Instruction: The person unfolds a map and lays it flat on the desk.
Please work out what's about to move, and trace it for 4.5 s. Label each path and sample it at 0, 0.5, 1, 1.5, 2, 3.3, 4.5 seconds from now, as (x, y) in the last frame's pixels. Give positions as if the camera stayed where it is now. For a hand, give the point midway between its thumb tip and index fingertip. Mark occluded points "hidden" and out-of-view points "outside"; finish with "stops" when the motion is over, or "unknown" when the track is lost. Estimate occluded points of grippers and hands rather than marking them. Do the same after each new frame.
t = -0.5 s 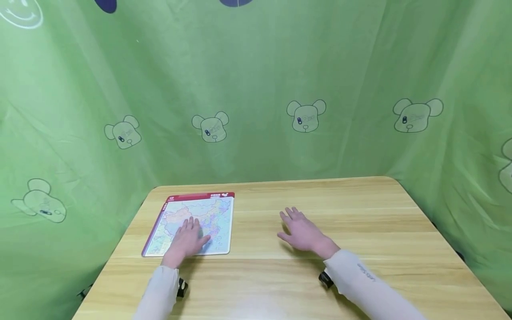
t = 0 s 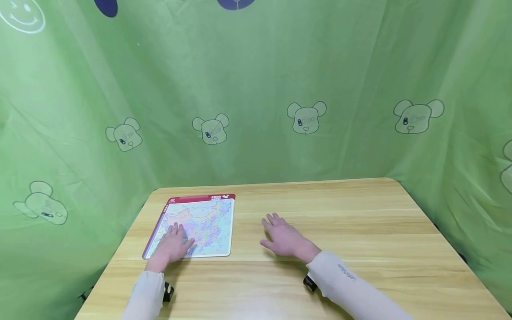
colorful map with red border: (193, 225) (193, 225) (193, 225) (194, 225) (194, 225) (208, 224) (224, 223)
left hand: (201, 229) (188, 232) (180, 235) (178, 238) (178, 240) (189, 241) (206, 240)
right hand: (274, 228) (255, 237) (245, 241) (237, 247) (239, 246) (252, 247) (268, 245)

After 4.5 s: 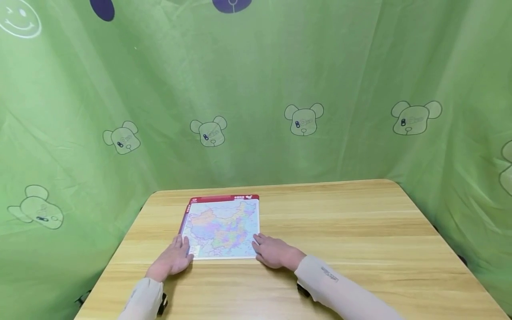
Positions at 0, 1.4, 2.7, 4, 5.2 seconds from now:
colorful map with red border: (222, 226) (239, 226) (254, 225) (266, 225) (274, 226)
left hand: (203, 243) (222, 245) (235, 245) unknown
right hand: (267, 248) (287, 248) unknown

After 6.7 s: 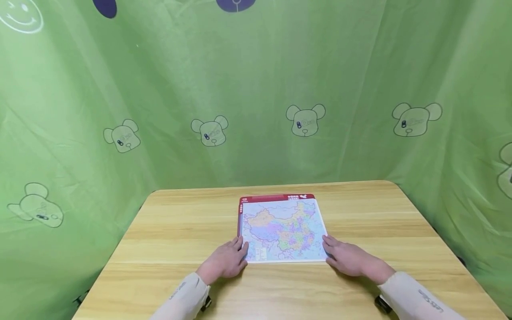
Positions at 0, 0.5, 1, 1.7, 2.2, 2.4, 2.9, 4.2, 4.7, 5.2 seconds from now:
right hand: (336, 249) (337, 246) (338, 244) (338, 240) (337, 236) (337, 234) (336, 231) (335, 227) stops

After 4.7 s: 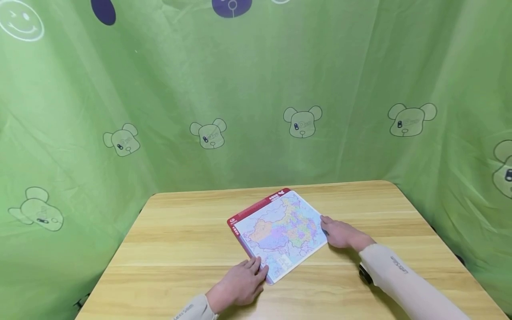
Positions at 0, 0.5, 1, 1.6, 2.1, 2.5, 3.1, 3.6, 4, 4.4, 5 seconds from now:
left hand: (279, 276) (281, 277) (283, 279) (281, 272) (265, 242) (259, 232) (252, 223) (251, 226) (251, 229) (251, 230) (251, 233)
right hand: (333, 225) (333, 224) (333, 225) (333, 224) (329, 235) (324, 247) (313, 265) (311, 269) unknown

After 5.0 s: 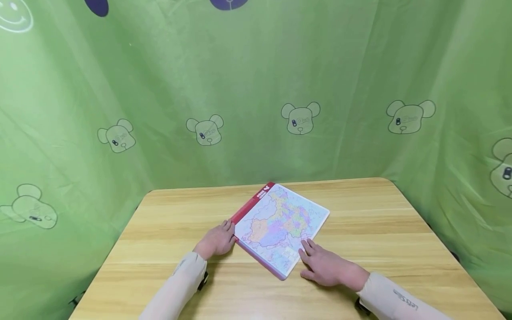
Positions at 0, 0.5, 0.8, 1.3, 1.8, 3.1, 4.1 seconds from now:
left hand: (248, 229) (249, 233) (250, 235) (250, 236) (250, 237) (252, 243) (253, 247)

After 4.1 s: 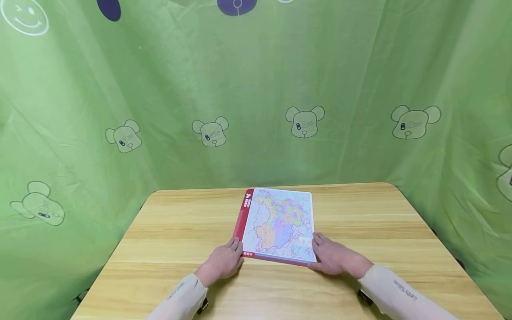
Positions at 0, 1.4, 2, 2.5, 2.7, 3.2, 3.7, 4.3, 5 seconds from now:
colorful map with red border: (276, 225) (272, 222) (269, 222) (265, 222) stops

